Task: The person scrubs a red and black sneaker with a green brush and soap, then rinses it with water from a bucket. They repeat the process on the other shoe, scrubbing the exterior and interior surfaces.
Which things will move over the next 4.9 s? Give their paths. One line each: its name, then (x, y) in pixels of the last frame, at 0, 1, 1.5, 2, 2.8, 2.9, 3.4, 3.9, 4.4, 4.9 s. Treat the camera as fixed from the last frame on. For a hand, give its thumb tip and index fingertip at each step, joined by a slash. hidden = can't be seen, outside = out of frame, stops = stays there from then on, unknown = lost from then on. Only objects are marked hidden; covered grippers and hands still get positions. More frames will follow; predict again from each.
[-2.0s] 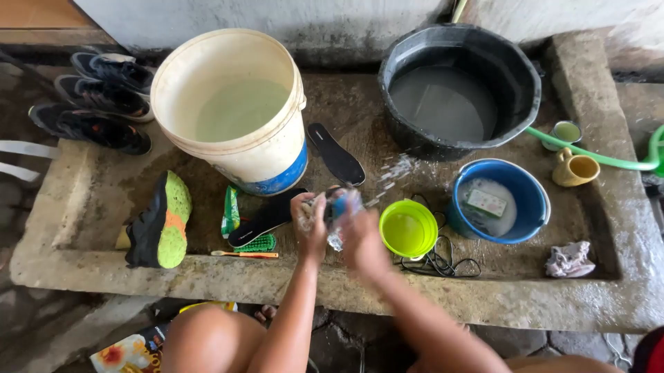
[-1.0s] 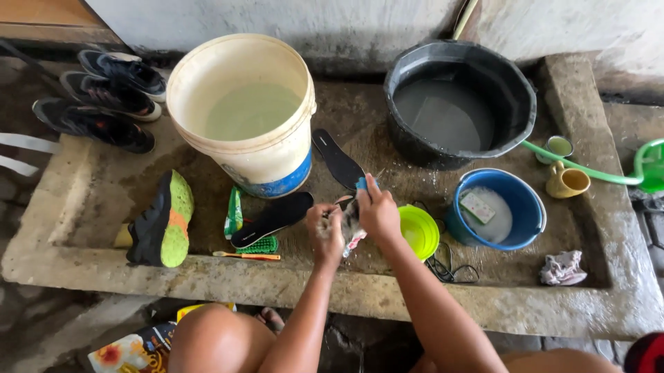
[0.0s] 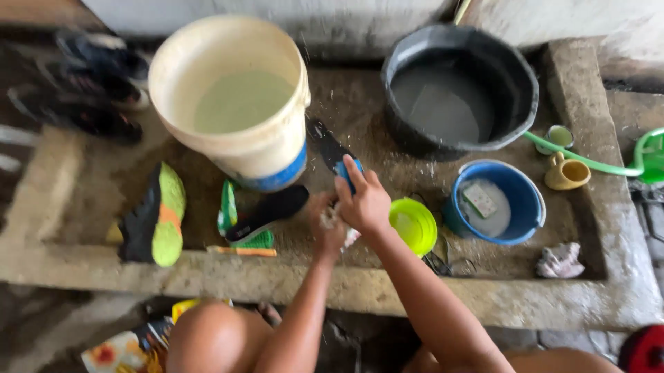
red and black sneaker: (338, 220) (340, 210) (341, 205) (337, 205) (346, 234) (343, 231) (349, 228) (355, 229) stops
blue scrub brush: (349, 173) (362, 185) (367, 199) (346, 214) (354, 192) (353, 196) (360, 190) (367, 188) (377, 185) (378, 195)
left hand: (335, 200)/(341, 201) (331, 195)/(331, 195) (327, 195)/(327, 194) (340, 200)/(329, 188) (331, 200)/(332, 214) (328, 196)/(331, 211) (338, 190)/(345, 202) (344, 192)/(351, 204) (343, 191)/(357, 202) (339, 192)/(347, 195)
right hand: (337, 181)/(345, 158) (353, 185)/(367, 168) (362, 204)/(380, 186) (340, 224)/(354, 201) (351, 199)/(357, 179) (350, 204)/(358, 182) (354, 203)/(368, 173) (363, 198)/(373, 169) (371, 189)/(386, 166) (372, 196)/(383, 176)

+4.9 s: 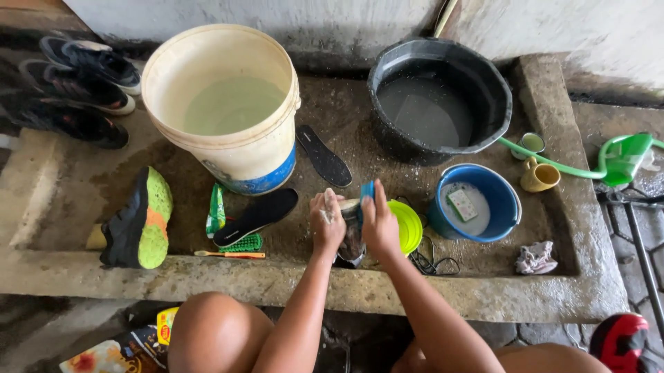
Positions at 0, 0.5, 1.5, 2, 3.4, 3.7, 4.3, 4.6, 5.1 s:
red and black sneaker: (351, 230) (348, 228) (353, 230) (340, 223) (308, 232) (305, 228) (307, 230) (310, 233) (313, 235)
blue scrub brush: (367, 197) (366, 206) (363, 189) (350, 210) (317, 230) (310, 227) (313, 225) (331, 227) (339, 224)
left hand: (330, 195)/(337, 198) (327, 190)/(339, 197) (336, 192)/(350, 200) (338, 186)/(348, 193) (296, 204)/(285, 214) (291, 199)/(283, 212) (295, 200)/(288, 213) (286, 205)/(287, 216) (289, 210)/(290, 219)
right hand: (362, 198)/(372, 179) (361, 212)/(374, 190) (357, 196)/(366, 173) (338, 226)/(346, 196) (315, 240)/(321, 213) (305, 237)/(311, 214) (309, 234)/(316, 209) (328, 228)/(335, 211) (336, 226)/(342, 209)

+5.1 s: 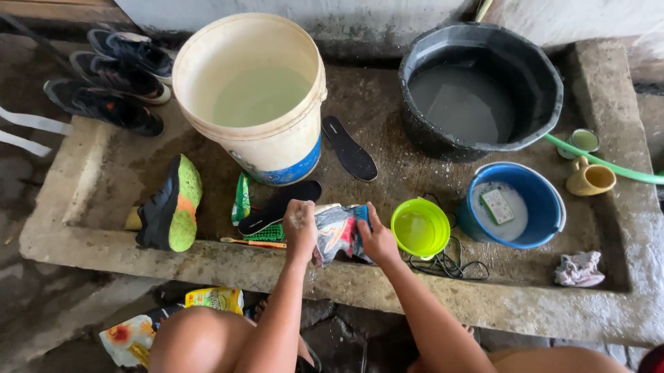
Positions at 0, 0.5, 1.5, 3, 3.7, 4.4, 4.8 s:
red and black sneaker: (335, 230) (334, 232) (326, 233) (350, 220) (338, 223) (325, 235) (321, 232)
blue scrub brush: (362, 220) (361, 218) (337, 225) (391, 248) stops
green scrub brush with white bristles: (497, 206) (497, 206) (497, 206) (498, 184) (309, 217) (362, 211) (336, 221)
left hand: (311, 204)/(313, 212) (310, 207)/(313, 212) (305, 209)/(307, 213) (344, 187)/(323, 192) (295, 207)/(290, 216) (303, 217)/(297, 221) (306, 215)/(299, 218)
right hand: (359, 222)/(366, 204) (354, 221)/(364, 204) (331, 227)/(340, 203) (483, 191)/(504, 178) (304, 238)/(308, 207) (355, 214)/(368, 192) (332, 233)/(344, 209)

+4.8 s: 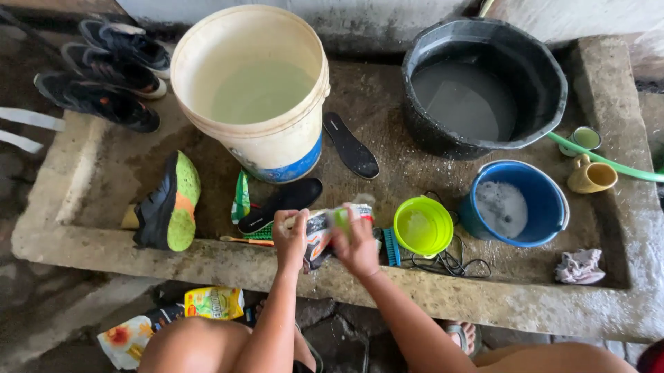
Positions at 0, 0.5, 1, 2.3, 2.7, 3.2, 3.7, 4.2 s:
red and black sneaker: (323, 230) (322, 226) (320, 225) (329, 225) (334, 225) (323, 218) (336, 215) (353, 212)
green scrub brush with white bristles: (341, 220) (343, 226) (339, 217) (348, 219) (367, 219) (333, 217) (351, 204) (381, 214)
left hand: (308, 212)/(300, 215) (297, 206)/(292, 216) (297, 205)/(292, 216) (303, 207)/(303, 214) (305, 203)/(307, 213) (311, 195)/(319, 204) (327, 198)/(323, 208) (338, 186)/(326, 203)
right hand: (335, 230)/(347, 206) (331, 235)/(343, 212) (332, 228)/(344, 204) (337, 229)/(356, 202) (361, 218)/(374, 198) (327, 228)/(335, 195) (341, 209)/(356, 179) (363, 216)/(377, 185)

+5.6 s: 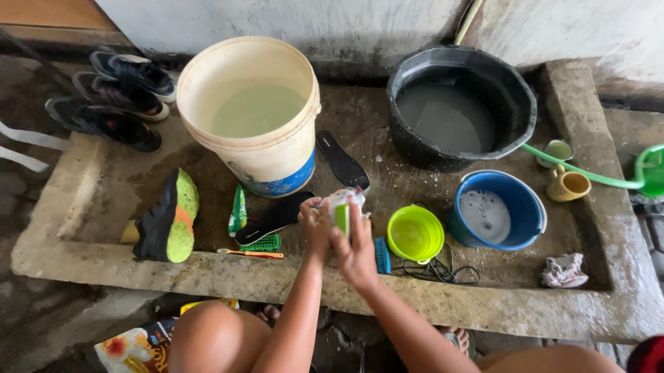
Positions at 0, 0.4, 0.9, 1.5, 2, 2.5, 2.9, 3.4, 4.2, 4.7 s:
red and black sneaker: (337, 205) (336, 210) (313, 212) (303, 213) (304, 218) (301, 217) (306, 217) (307, 221) (314, 243) (308, 246)
green scrub brush with white bristles: (341, 219) (358, 223) (338, 221) (328, 213) (333, 215) (325, 228) (342, 229) (343, 228) (300, 248) (352, 246)
left hand: (327, 203)/(319, 203) (336, 206)/(317, 206) (320, 210)/(298, 214) (315, 215)/(296, 216) (306, 217)/(290, 220) (291, 213)/(279, 225) (297, 211)/(281, 222) (304, 218)/(287, 221) (306, 258)/(291, 240) (327, 262)/(319, 234)
right hand: (332, 232)/(352, 201) (356, 224)/(374, 208) (331, 225)/(345, 203) (320, 213)/(333, 192) (326, 218)/(339, 203) (323, 235)/(330, 212) (333, 235)/(343, 215) (336, 232)/(348, 214) (297, 257)/(299, 231) (350, 244)/(359, 235)

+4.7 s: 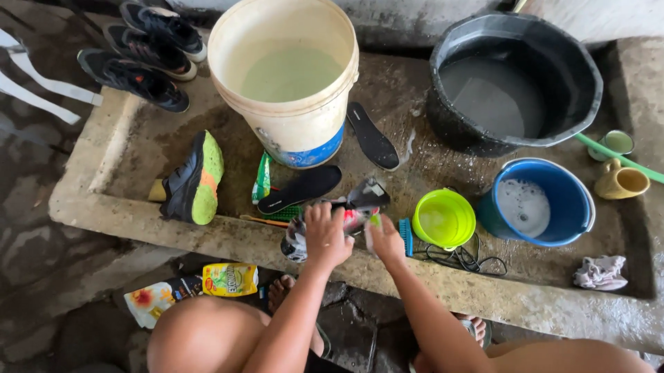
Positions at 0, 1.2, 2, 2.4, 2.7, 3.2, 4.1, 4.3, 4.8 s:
red and black sneaker: (330, 224) (324, 239) (316, 248) (317, 254) (325, 256) (333, 255) (343, 252) stops
green scrub brush with white bristles: (373, 227) (373, 194) (347, 217) (355, 202) (360, 228) (391, 215) (362, 232) (389, 220) (383, 224)
left hand: (348, 241)/(342, 212) (340, 286)/(333, 264) (339, 217)/(342, 230) (355, 223)/(359, 235) (339, 217)/(345, 224) (343, 209)/(371, 218) (342, 217)/(355, 222) (330, 224)/(366, 220) (327, 223)/(360, 217)
right hand: (372, 225)/(381, 216) (369, 200)/(382, 181) (339, 229)/(353, 204) (346, 211)/(353, 186) (353, 237)/(364, 214) (384, 217)/(401, 199) (371, 224)/(380, 209) (381, 231)/(378, 225) (382, 230)/(379, 229)

